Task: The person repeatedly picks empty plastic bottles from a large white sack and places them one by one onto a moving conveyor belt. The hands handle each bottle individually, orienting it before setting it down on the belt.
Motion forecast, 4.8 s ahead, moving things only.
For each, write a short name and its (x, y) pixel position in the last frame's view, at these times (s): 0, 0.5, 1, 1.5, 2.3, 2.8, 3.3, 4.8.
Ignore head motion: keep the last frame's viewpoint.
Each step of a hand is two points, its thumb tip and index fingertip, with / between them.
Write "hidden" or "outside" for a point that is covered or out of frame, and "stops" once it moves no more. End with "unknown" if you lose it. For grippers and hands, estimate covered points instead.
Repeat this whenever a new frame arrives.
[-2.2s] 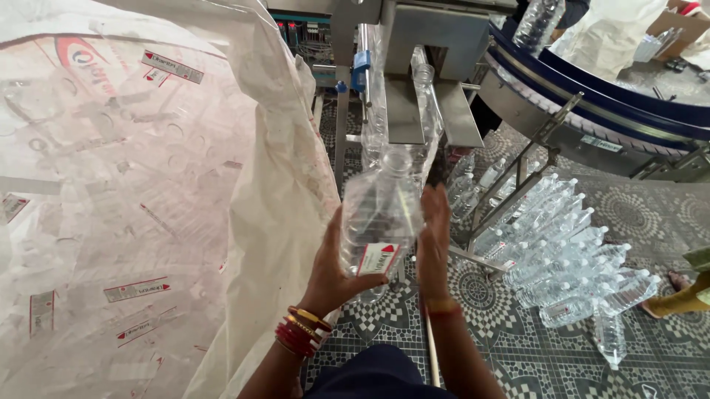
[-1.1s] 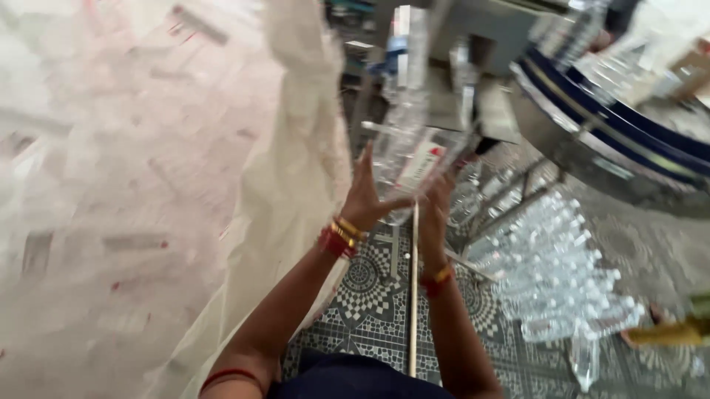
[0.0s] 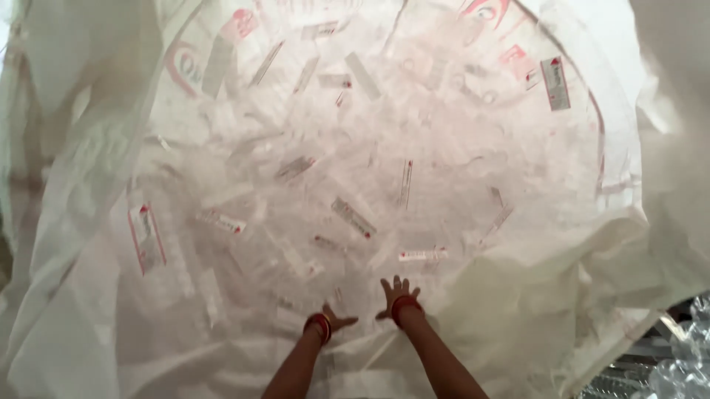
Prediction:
clear plastic bottle: hidden hidden (308, 273) (337, 228) (261, 230) (458, 306) outside (565, 344)
clear plastic bottle: hidden hidden hidden hidden (390, 251) (553, 342) outside outside
left hand: (358, 319)/(324, 301) (316, 263)/(323, 285) (290, 313)/(308, 320) (300, 300)/(322, 262) (288, 309)/(254, 240) outside/(413, 307) outside outside
right hand: (377, 318)/(385, 277) (396, 314)/(395, 273) (397, 314)/(396, 274) (393, 296)/(398, 265) (408, 269)/(424, 233) (537, 357)/(533, 333) outside outside

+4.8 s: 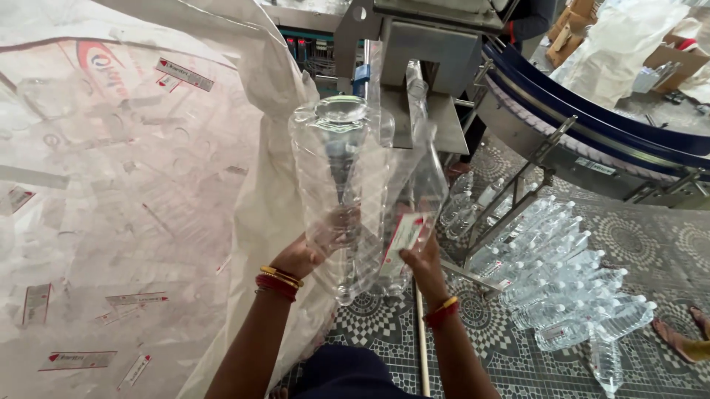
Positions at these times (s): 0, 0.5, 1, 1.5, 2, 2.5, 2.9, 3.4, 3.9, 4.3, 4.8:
clear plastic bottle: (337, 194) (382, 295) (372, 271) (405, 209) (442, 176) (442, 176) hidden hidden hidden hidden hidden
clear plastic bottle: (413, 211) (386, 190) (386, 190) hidden hidden hidden hidden hidden hidden hidden hidden
left hand: (314, 255)/(349, 206) (320, 298)/(312, 224) (328, 279)/(320, 236) (389, 248)/(355, 195) (335, 234)/(318, 207) (155, 360)/(133, 369) (171, 309)/(119, 339) (208, 333)/(151, 323) (184, 325)/(123, 323) (178, 310)/(129, 314) (219, 334)/(178, 315)
right hand: (399, 249)/(417, 207) (414, 255)/(421, 213) (382, 332)/(410, 231) (393, 242)/(427, 196) (412, 239)/(428, 216) (336, 302)/(332, 295) (268, 322)/(264, 302) (263, 322)/(266, 306) (279, 318)/(280, 303) (278, 329)/(276, 316) (280, 334)/(278, 321)

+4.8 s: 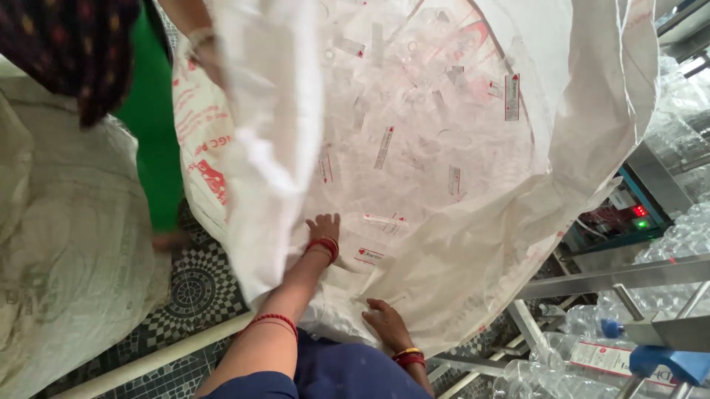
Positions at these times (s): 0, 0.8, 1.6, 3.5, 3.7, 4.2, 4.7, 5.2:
clear plastic bottle: hidden (353, 237) (328, 220) hidden outside outside outside hidden
clear plastic bottle: hidden hidden hidden (380, 394) outside outside outside outside
left hand: (333, 253)/(334, 212) (359, 191)/(356, 188) (310, 129)/(316, 110) (405, 365)/(395, 384) outside outside/(429, 361) outside/(500, 326) outside/(557, 377)
right hand: (365, 313)/(370, 301) (351, 268)/(387, 226) (310, 234)/(351, 202) unknown

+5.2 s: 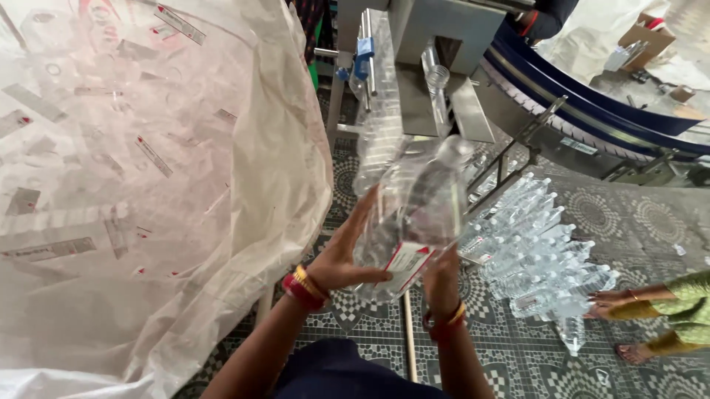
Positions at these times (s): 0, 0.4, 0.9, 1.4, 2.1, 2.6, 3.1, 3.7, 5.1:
clear plastic bottle: (410, 227) (416, 203) (397, 159) (397, 159) hidden hidden hidden hidden hidden
clear plastic bottle: hidden hidden hidden hidden hidden (102, 277) (254, 230) (317, 248) hidden
clear plastic bottle: hidden hidden hidden hidden hidden hidden (146, 302) (250, 269) (417, 210)
left hand: (388, 279)/(370, 186) (406, 246)/(378, 166) (245, 225)/(217, 208) (180, 299)/(168, 298) (80, 330)/(115, 335) (31, 352)/(93, 375) (159, 331)/(182, 317) (258, 313)/(226, 274) (388, 290)/(363, 207)
right hand: (437, 242)/(447, 204) (423, 228)/(429, 191) (409, 190)/(428, 172) (280, 243)/(276, 233) (105, 266)/(79, 222) (139, 305)/(133, 249) (281, 235)/(266, 248) (351, 292)/(344, 261) (406, 248)/(424, 201)

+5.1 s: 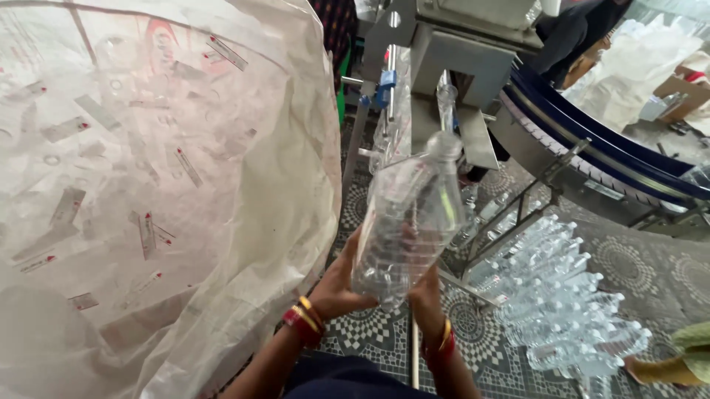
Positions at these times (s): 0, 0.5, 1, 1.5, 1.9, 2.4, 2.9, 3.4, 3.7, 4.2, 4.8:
clear plastic bottle: (406, 222) (421, 211) (410, 175) (410, 175) hidden hidden hidden hidden hidden hidden hidden
clear plastic bottle: hidden hidden hidden hidden hidden hidden (252, 212) (357, 317) (434, 336) (455, 354) (444, 272)
clear plastic bottle: hidden hidden hidden hidden hidden hidden (101, 241) (278, 310) (341, 320) (387, 319) (353, 278)
left hand: (378, 304)/(363, 221) (396, 281)/(379, 212) (273, 252)/(255, 234) (208, 322)/(168, 333) (126, 293)/(60, 289) (65, 329)/(58, 295) (76, 229)/(49, 209) (254, 295)/(286, 285) (323, 295)/(352, 303) (369, 292)/(398, 305) (339, 335)/(332, 241)
right hand: (401, 264)/(425, 222) (417, 244)/(420, 218) (407, 240)/(416, 226) (288, 263)/(285, 256) (214, 300)/(215, 276) (209, 318)/(218, 268) (270, 187)/(273, 174) (373, 265)/(355, 265) (439, 313)/(418, 300) (459, 316)/(445, 300) (440, 306)/(482, 239)

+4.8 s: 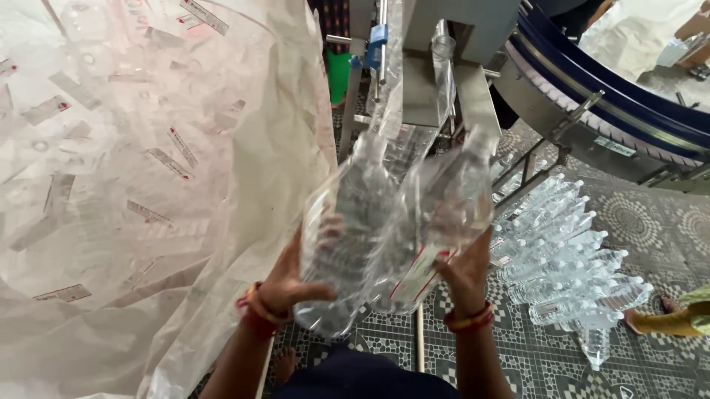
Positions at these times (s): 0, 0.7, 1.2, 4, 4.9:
clear plastic bottle: (436, 227) (420, 140) hidden hidden hidden
clear plastic bottle: (344, 238) (363, 193) (408, 170) hidden hidden
clear plastic bottle: hidden hidden hidden (362, 281) (393, 299)
clear plastic bottle: hidden hidden hidden (408, 333) (434, 336)
left hand: (332, 295)/(321, 204) (358, 246)/(330, 162) (405, 226)/(375, 149) (338, 310)/(341, 304) (384, 282)/(378, 292)
right hand: (431, 261)/(475, 191) (423, 168)/(465, 139) (419, 196)/(435, 160) (431, 299)/(414, 300) (461, 300)/(457, 296)

